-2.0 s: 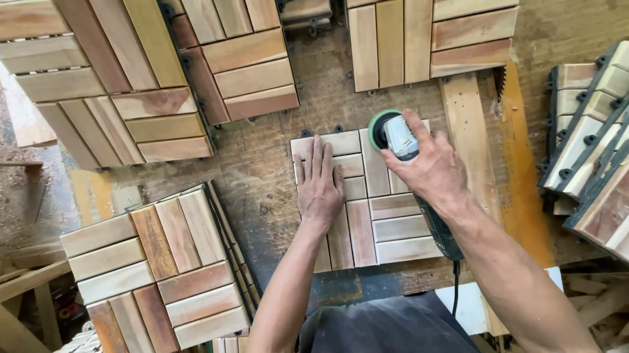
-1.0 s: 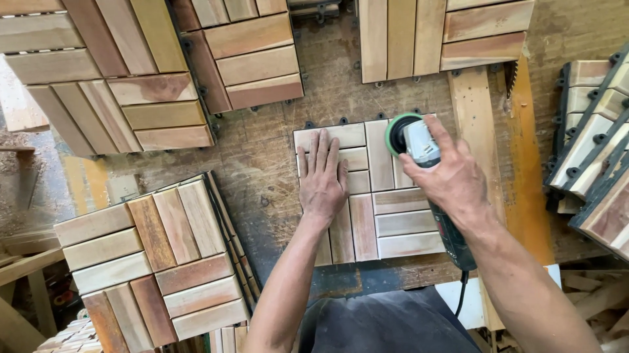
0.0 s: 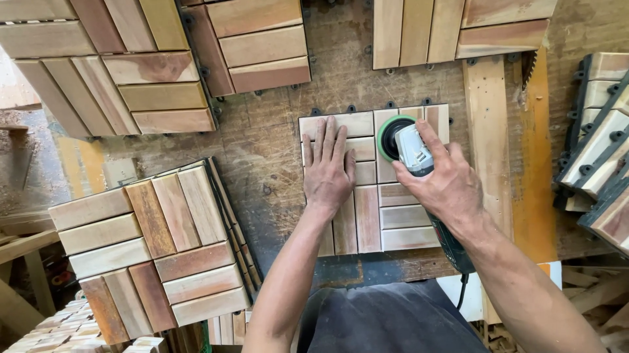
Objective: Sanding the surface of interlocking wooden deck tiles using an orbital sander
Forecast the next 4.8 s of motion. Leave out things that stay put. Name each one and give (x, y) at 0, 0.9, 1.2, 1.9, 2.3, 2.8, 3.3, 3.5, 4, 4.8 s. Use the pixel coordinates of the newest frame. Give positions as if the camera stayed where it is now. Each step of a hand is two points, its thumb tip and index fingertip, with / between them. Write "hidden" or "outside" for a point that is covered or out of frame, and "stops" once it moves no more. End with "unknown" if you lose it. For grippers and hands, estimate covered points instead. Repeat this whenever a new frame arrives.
corded sander with green pad: (419, 162) (411, 192) (426, 201) (467, 153) (418, 185) (456, 200) (473, 148) (463, 173) (453, 228) (449, 120)
left hand: (353, 150)/(345, 126) (357, 151)/(349, 124) (375, 158)/(370, 124) (382, 147)/(383, 119) (363, 146)/(374, 114) (383, 151)/(382, 119) (398, 138)/(405, 106) (407, 134)/(423, 105) (408, 165)/(432, 149) (355, 136)/(353, 108)
right hand: (395, 167)/(421, 123) (391, 200)/(410, 157) (406, 209)/(426, 166) (442, 157)/(478, 114) (398, 194)/(419, 151) (434, 213)/(462, 164) (448, 153)/(481, 107) (438, 182)/(471, 135) (430, 238)/(459, 194) (426, 125)/(456, 80)

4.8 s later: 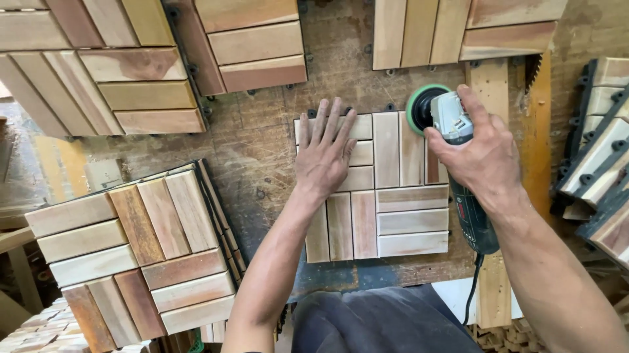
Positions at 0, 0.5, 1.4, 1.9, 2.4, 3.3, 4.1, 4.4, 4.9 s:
corded sander with green pad: (455, 127) (406, 154) (457, 232) (461, 229) (408, 240) (442, 280) (460, 277) (417, 269) (464, 165)
left hand: (356, 140)/(355, 111) (340, 142)/(332, 111) (373, 243)/(353, 200) (378, 242)/(378, 204) (347, 210)/(338, 182) (362, 268)/(379, 211) (354, 267)/(318, 214) (344, 238)/(315, 201) (341, 189)/(311, 159)
right hand: (431, 132)/(464, 86) (384, 166)/(403, 112) (432, 242)/(462, 197) (435, 232)/(472, 191) (387, 248)/(405, 203) (420, 288)/(448, 248) (434, 283)/(465, 244) (397, 278)/(418, 238) (440, 165)/(473, 123)

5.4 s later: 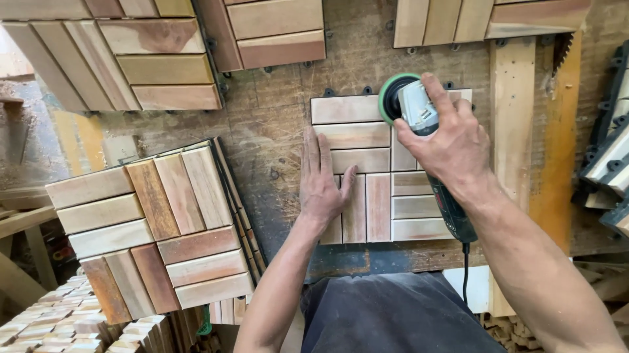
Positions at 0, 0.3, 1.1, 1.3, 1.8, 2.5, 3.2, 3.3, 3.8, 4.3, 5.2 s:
corded sander with green pad: (422, 119) (378, 119) (396, 118) (426, 117) (398, 122) (336, 148) (403, 158) (420, 155) (384, 180) (344, 177) (349, 173)
left hand: (355, 167)/(321, 135) (350, 173)/(314, 144) (359, 174)/(323, 142) (366, 154)/(336, 117) (350, 147)/(318, 116) (330, 189)/(296, 165) (342, 189)/(307, 161) (343, 191)/(307, 161) (329, 209)/(289, 175) (329, 215)/(286, 180) (276, 145)/(276, 113)
right hand: (399, 123)/(426, 75) (357, 129)/(377, 78) (373, 128)/(392, 77) (401, 126)/(428, 77) (375, 122)/(399, 79) (317, 159)/(324, 112) (381, 163)/(401, 122) (398, 159)/(419, 119) (363, 189)/(377, 144) (326, 185)/(334, 142) (333, 185)/(336, 138)

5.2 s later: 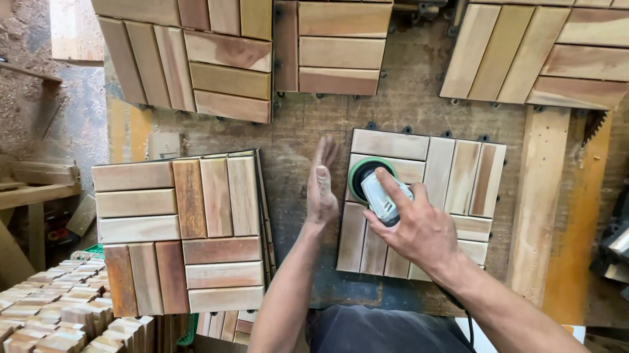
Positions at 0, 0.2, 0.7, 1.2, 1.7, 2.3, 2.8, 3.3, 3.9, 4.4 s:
corded sander with green pad: (385, 206) (425, 201) (400, 242) (381, 231) (368, 297) (411, 210) (407, 288) (439, 228) (414, 298) (477, 257)
left hand: (320, 168)/(323, 138) (351, 145)/(353, 118) (345, 126)/(368, 125) (347, 127)/(370, 124) (348, 129)/(369, 125) (361, 138)/(372, 125) (368, 149)/(371, 127) stops
right hand: (368, 214)/(378, 171) (401, 211)/(423, 168) (383, 254)/(392, 207) (365, 242)/(373, 196) (357, 310)/(349, 270) (392, 223)/(405, 174) (396, 301)/(393, 260) (420, 237)/(430, 195) (396, 308)/(403, 269) (454, 269)/(479, 221)

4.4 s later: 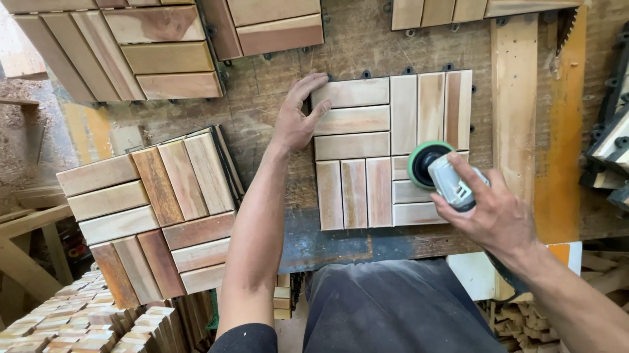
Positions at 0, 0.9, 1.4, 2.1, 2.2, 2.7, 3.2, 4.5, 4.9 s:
corded sander with green pad: (456, 191) (426, 247) (489, 242) (365, 248) (365, 247) (474, 236) (499, 193) (504, 113) (473, 79)
left hand: (330, 101)/(328, 79) (338, 106)/(331, 78) (391, 159)/(388, 111) (411, 152)/(427, 130) (410, 150)/(425, 128) (412, 156)/(428, 128) (408, 237)/(413, 191) (410, 153)/(384, 104) (381, 118)/(348, 75)
right hand: (435, 208)/(453, 154) (406, 255)/(422, 214) (464, 251)/(503, 209) (349, 258)/(349, 220) (352, 255)/(350, 219) (454, 242)/(482, 205) (472, 198)/(512, 157) (477, 112)/(518, 78) (447, 84)/(485, 40)

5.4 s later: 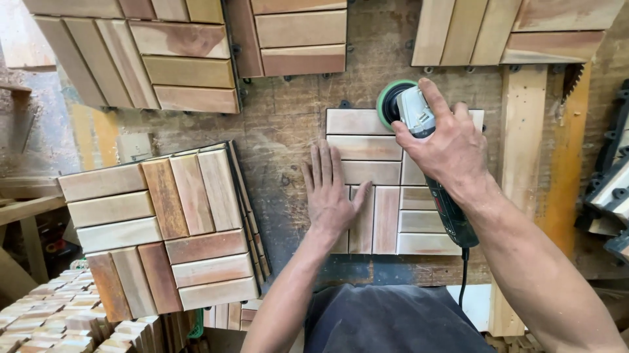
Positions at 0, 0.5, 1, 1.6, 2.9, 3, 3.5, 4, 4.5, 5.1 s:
corded sander with green pad: (420, 120) (351, 130) (432, 126) (497, 166) (402, 164) (386, 165) (350, 151) (348, 201) (417, 166) (413, 197)
left hand: (374, 183)/(334, 147) (375, 215)/(341, 181) (384, 196)/(349, 158) (410, 172)/(386, 118) (359, 195)/(327, 163) (355, 200)/(318, 169) (340, 205)/(303, 179) (325, 217)/(287, 185) (344, 205)/(313, 173) (353, 154)/(348, 124)
right hand: (395, 125)/(424, 85) (332, 140)/(348, 93) (406, 131)/(435, 89) (472, 167)/(507, 126) (384, 173)/(396, 129) (369, 173)/(379, 130) (333, 159)/(337, 114) (336, 213)/(333, 169) (395, 182)/(413, 126) (392, 209)/(411, 161)

